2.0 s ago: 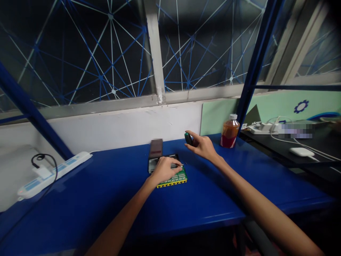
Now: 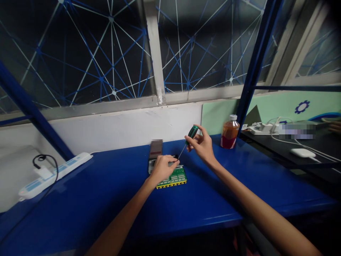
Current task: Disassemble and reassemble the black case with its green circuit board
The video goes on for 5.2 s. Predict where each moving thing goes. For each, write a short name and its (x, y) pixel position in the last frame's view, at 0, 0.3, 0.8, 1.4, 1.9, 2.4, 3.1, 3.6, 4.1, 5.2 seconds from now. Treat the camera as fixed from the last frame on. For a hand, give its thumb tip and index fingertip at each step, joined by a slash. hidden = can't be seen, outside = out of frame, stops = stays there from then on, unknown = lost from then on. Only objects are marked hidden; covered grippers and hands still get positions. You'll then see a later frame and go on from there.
green-handled screwdriver: (189, 138) (189, 138) (186, 138) (160, 147) (158, 150) stops
left hand: (179, 161)/(181, 163) (179, 161)/(181, 162) (179, 161)/(180, 160) (160, 165)/(162, 164) (159, 166)/(161, 166) stops
right hand: (187, 137)/(193, 125) (187, 138)/(193, 125) (184, 139)/(189, 126) (158, 151)/(159, 137) (156, 157)/(155, 142) stops

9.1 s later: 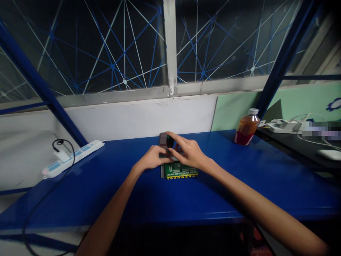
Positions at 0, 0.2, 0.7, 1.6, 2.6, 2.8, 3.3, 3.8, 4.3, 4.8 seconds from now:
green-handled screwdriver: (170, 144) (170, 145) (169, 146) (169, 146) (169, 145) (169, 146) (169, 145) (177, 137) (208, 149) (207, 151)
left hand: (172, 159)/(172, 160) (172, 158)/(171, 159) (171, 158)/(172, 159) (171, 158)/(172, 159) (171, 159)/(170, 163) (171, 159)/(170, 163) (169, 159)/(169, 164) (173, 160)/(174, 158) (177, 170)/(176, 163) (182, 188)/(182, 166)
right hand: (173, 150)/(168, 133) (173, 150)/(168, 133) (173, 151)/(168, 133) (174, 151)/(168, 132) (173, 154)/(168, 132) (171, 154)/(168, 133) (168, 154)/(168, 133) (174, 145)/(178, 124) (204, 149)/(202, 137) (204, 153)/(201, 140)

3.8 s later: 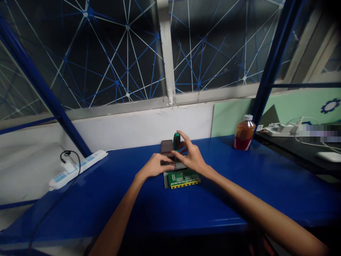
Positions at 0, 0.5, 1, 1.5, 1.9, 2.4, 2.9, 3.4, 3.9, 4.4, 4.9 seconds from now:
green-handled screwdriver: (176, 145) (207, 155) (207, 157) (204, 154) (201, 151) stops
green circuit board on black base plate: (182, 178) (182, 178) (184, 177) (185, 177) (184, 172) (181, 165) (180, 166) (181, 166) (180, 166) stops
left hand: (174, 167)/(175, 165) (179, 177)/(178, 170) (184, 194)/(183, 173) (182, 190)/(183, 173) (181, 182)/(183, 172) (178, 168)/(179, 168) (175, 170)/(175, 165) (166, 170)/(165, 169) (164, 170)/(164, 169) (164, 169)/(162, 170) (163, 164)/(160, 169)
right hand: (175, 153)/(178, 132) (205, 156)/(202, 144) (205, 159)/(202, 147) unknown

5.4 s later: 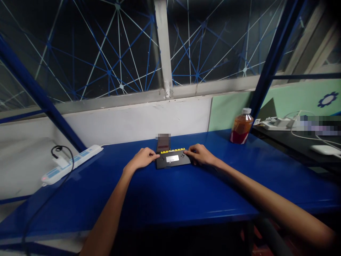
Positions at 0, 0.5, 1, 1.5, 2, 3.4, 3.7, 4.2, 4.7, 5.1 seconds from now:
left hand: (160, 155)/(154, 163) (160, 156)/(154, 164) (160, 158)/(159, 157) (172, 172)/(172, 157) (163, 171)/(164, 155) (160, 176)/(166, 159) stops
right hand: (184, 152)/(189, 158) (184, 152)/(190, 158) (183, 169)/(184, 154) (190, 171)/(187, 152) (186, 171)/(185, 154) (187, 174)/(187, 157) stops

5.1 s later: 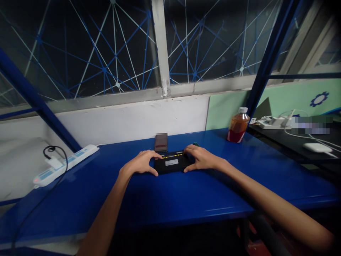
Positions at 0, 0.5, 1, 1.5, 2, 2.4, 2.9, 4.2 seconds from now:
left hand: (158, 176)/(162, 158) (158, 175)/(163, 159) (158, 174)/(164, 160) (161, 173)/(164, 159) (165, 175)/(164, 159) (167, 175)/(166, 159) stops

